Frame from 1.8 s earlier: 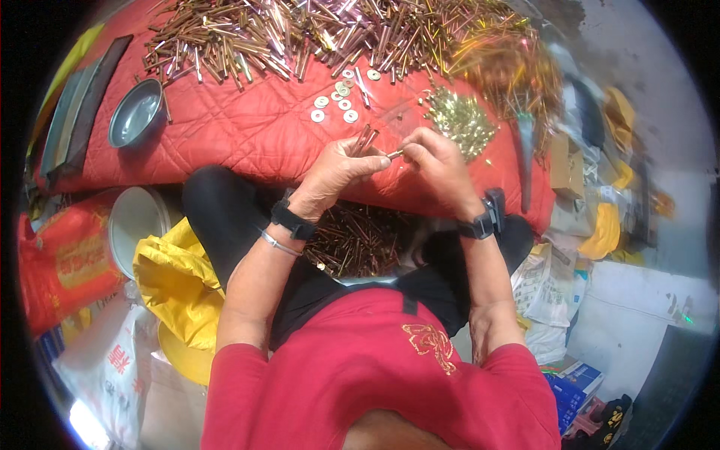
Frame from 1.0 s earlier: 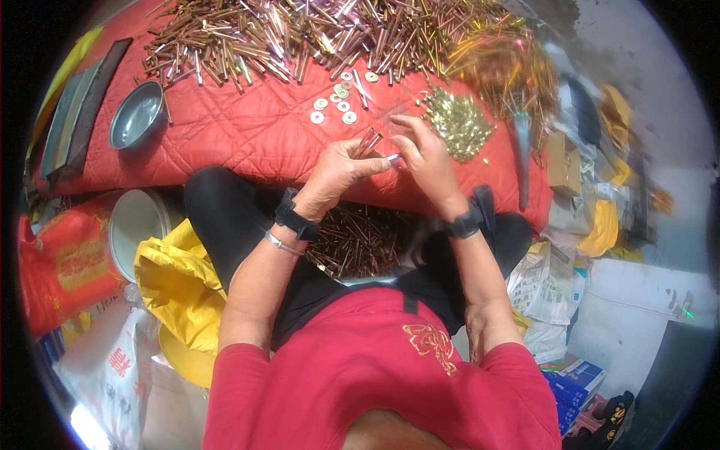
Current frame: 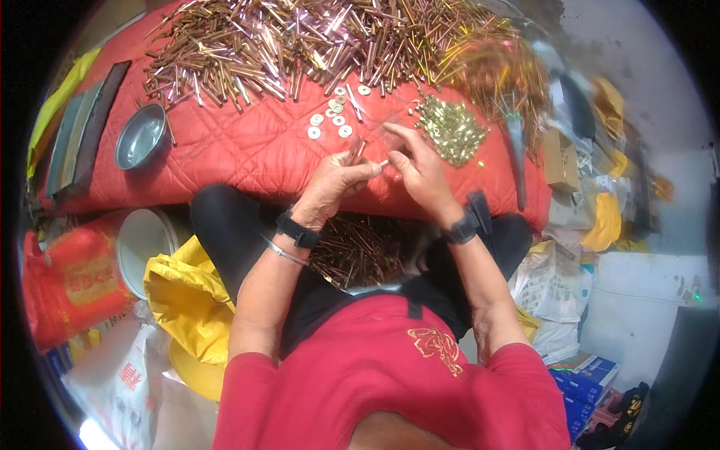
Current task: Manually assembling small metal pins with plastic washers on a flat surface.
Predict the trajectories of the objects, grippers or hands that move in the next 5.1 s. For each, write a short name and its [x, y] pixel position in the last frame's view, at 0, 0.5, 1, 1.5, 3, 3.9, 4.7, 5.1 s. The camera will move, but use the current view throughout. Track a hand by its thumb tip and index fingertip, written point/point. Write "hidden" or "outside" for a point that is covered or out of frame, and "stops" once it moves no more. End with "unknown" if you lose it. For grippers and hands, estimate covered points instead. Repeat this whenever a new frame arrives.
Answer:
rose-gold metal tube: [382, 164] [379, 163] [371, 196] hidden hidden hidden hidden hidden
small bunch of rose-gold tubes: [356, 151] [354, 150] [360, 193] hidden [333, 131] [339, 146] [325, 160] [339, 132]
rose-gold metal tube: hidden hidden hidden hidden [334, 131] [354, 143] [335, 137] [364, 135]
thin gold pin: hidden hidden hidden hidden [386, 113] [374, 149] hidden hidden
left hand: [378, 167]/[375, 169] [373, 166]/[370, 167] [372, 185]/[361, 190] [339, 133]/[346, 117] [327, 126]/[333, 120] [336, 135]/[344, 134] [326, 132]/[342, 135] [351, 141]/[354, 143]
right hand: [390, 150]/[388, 127] [388, 148]/[384, 127] [385, 173]/[377, 173] [452, 81]/[450, 75] [395, 132]/[387, 127] [383, 154]/[374, 149] [409, 110]/[411, 105] [385, 127]/[379, 121]

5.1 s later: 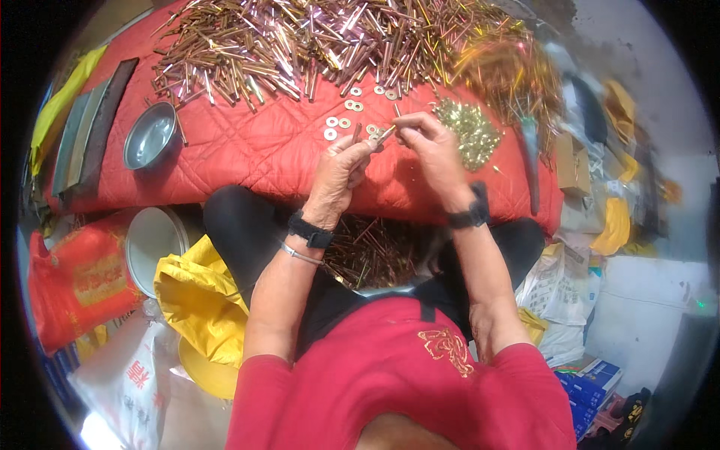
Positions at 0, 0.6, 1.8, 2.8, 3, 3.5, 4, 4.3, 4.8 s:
small bunch of rose-gold tubes: [357, 134] [372, 142] hidden hidden hidden hidden hidden hidden hidden
rose-gold metal tube: [382, 137] [396, 154] [400, 155] [400, 158] [401, 159] [401, 159] [398, 159] [395, 165] [396, 168]
left hand: [369, 143]/[372, 145] [380, 155]/[385, 162] [392, 160]/[395, 165] [395, 161]/[391, 165] [394, 161]/[391, 165] [393, 159]/[391, 165] [391, 160]/[388, 167] [390, 165]/[390, 168] [387, 177]/[388, 168]
right hand: [403, 130]/[397, 123] [412, 143]/[398, 122] [413, 150]/[414, 149] [412, 141]/[406, 117] [409, 142]/[406, 116] [407, 142]/[407, 115] [405, 141]/[407, 116] [399, 144]/[392, 123] [399, 154]/[389, 144]

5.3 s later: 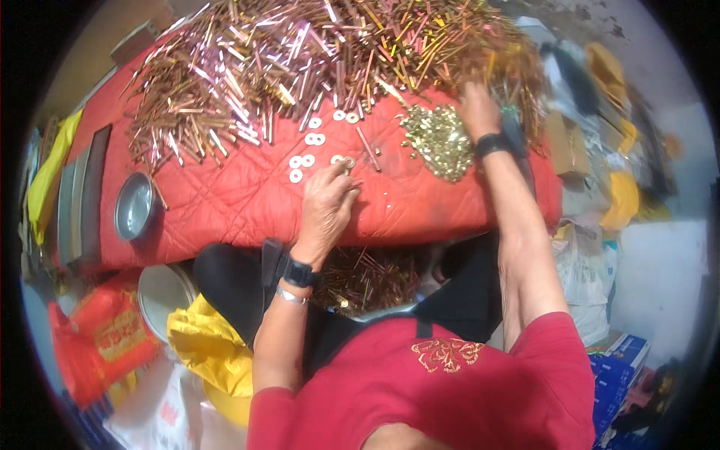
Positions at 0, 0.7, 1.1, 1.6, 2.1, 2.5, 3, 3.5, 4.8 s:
rose-gold metal tube: hidden hidden [317, 178] [321, 170] [318, 172] [320, 182] [318, 178] [348, 181] [356, 184]
thin gold pin: hidden [366, 158] [349, 153] [351, 174] [347, 174] hidden hidden hidden hidden
left hand: [353, 190]/[352, 182] [306, 169]/[317, 165] [312, 171]/[313, 162] [304, 170]/[308, 161] [302, 170]/[304, 163] [331, 182]/[331, 181] [312, 174]/[326, 174] [342, 186]/[351, 189] [350, 187]/[353, 188]
right hand: [463, 97]/[467, 91] [375, 162]/[376, 157] [361, 148]/[362, 146] [363, 177]/[354, 163] [359, 180]/[351, 166] [333, 161]/[330, 147] [400, 138]/[399, 133] [363, 171]/[355, 166] [363, 164]/[355, 134]

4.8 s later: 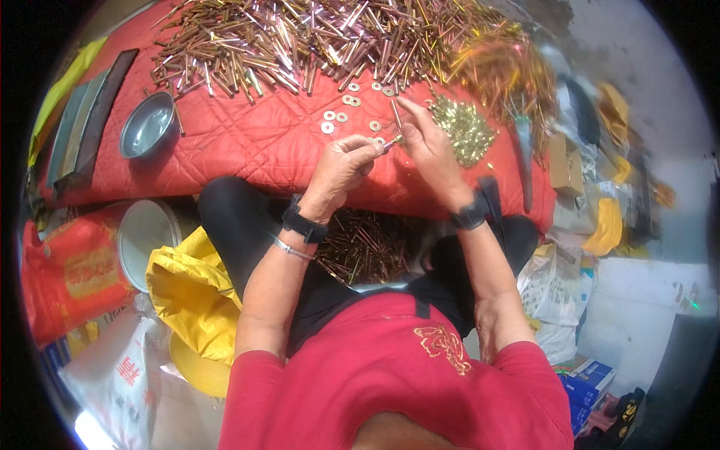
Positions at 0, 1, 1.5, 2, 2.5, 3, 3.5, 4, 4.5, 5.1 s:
rose-gold metal tube: [388, 145] [384, 148] [386, 143] [362, 215] hidden hidden hidden hidden hidden hidden
rose-gold metal tube: [396, 116] [396, 116] [396, 116] [396, 116] [396, 112] [413, 136] [386, 139] [407, 122] hidden hidden
handful of rose-gold tubes: hidden hidden hidden hidden hidden hidden hidden [352, 113] [334, 138] [344, 137]
left hand: [380, 148]/[382, 150] [381, 150]/[382, 153] [375, 144]/[378, 150] [331, 152]/[329, 138] [265, 77]/[270, 44] [280, 59]/[269, 49] [293, 26]/[299, 38] [347, 74]/[352, 79] [331, 104]/[337, 106] [339, 102]/[347, 103]
right hand: [398, 129]/[398, 101] [396, 137]/[396, 110] [396, 137]/[392, 114] [397, 159]/[391, 149] [397, 127]/[404, 119] [418, 144]/[412, 140] [384, 148]/[387, 145] [416, 115]/[414, 112] [396, 100]/[392, 94] [439, 84]/[441, 83]

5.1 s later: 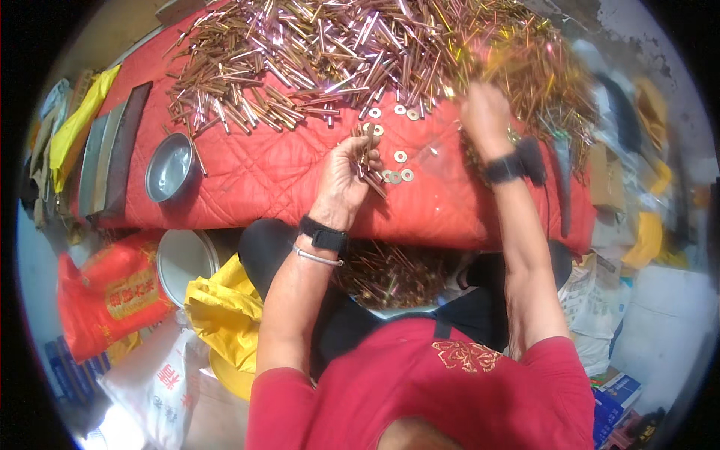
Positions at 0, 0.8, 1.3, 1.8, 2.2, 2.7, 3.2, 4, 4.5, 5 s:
handful of rose-gold tubes: [369, 169] [365, 171] [363, 174] [368, 176] [378, 178] [357, 166] [362, 171] [385, 180] stops
rose-gold metal tube: [369, 144] [374, 145] [378, 146] [387, 156] [408, 177] [366, 143] [371, 148] [405, 168] [415, 174] [412, 173]
thin gold pin: hidden [414, 151] [407, 151] [421, 145] [434, 176] hidden hidden hidden hidden hidden
left hand: [361, 132]/[370, 131] [364, 137]/[370, 140] [366, 139]/[372, 141] [378, 144]/[376, 154] [393, 168]/[393, 174] [351, 131]/[358, 132] [362, 140]/[373, 141] [404, 161]/[409, 171] [413, 172]/[413, 178] [410, 171]/[412, 178]
right hand: [470, 99]/[472, 97] [419, 155]/[416, 147] [413, 150]/[413, 147] [432, 153]/[422, 142] [445, 181]/[431, 169] [391, 154]/[389, 149] [409, 129]/[411, 123] [431, 149]/[427, 140] [434, 147]/[429, 148] [435, 156]/[431, 155]

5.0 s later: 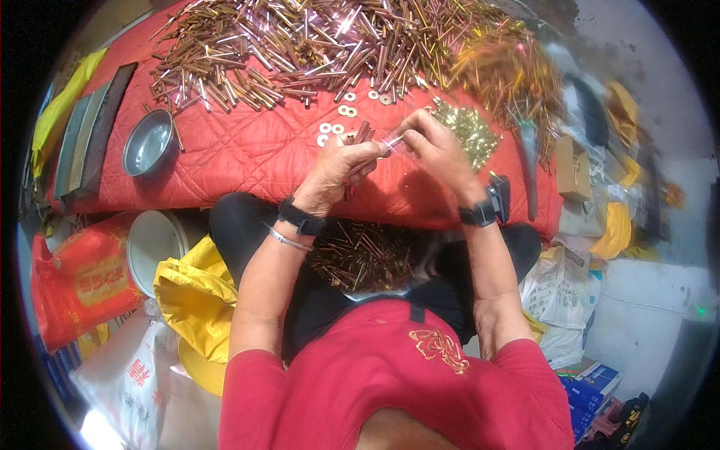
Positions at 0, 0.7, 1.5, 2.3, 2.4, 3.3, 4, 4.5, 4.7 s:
handful of rose-gold tubes: [357, 152] [360, 154] [361, 160] [363, 161] [362, 161] [360, 166] [341, 155] [351, 143] [342, 137]
thin gold pin: hidden hidden hidden hidden hidden hidden hidden [424, 116] [393, 152]
left hand: [381, 146]/[383, 154] [386, 152]/[386, 158] [385, 150]/[388, 160] [385, 151]/[390, 162] [385, 150]/[389, 162] [380, 152]/[381, 163] [334, 123]/[349, 124] [352, 125]/[356, 119] [342, 119]/[349, 115]
right hand: [405, 134]/[402, 134] [409, 128]/[403, 124] [404, 126]/[402, 107] [405, 129]/[400, 116] [407, 128]/[402, 114] [398, 138]/[389, 131] [442, 76]/[456, 69] [433, 127]/[426, 116] [400, 157]/[396, 149]

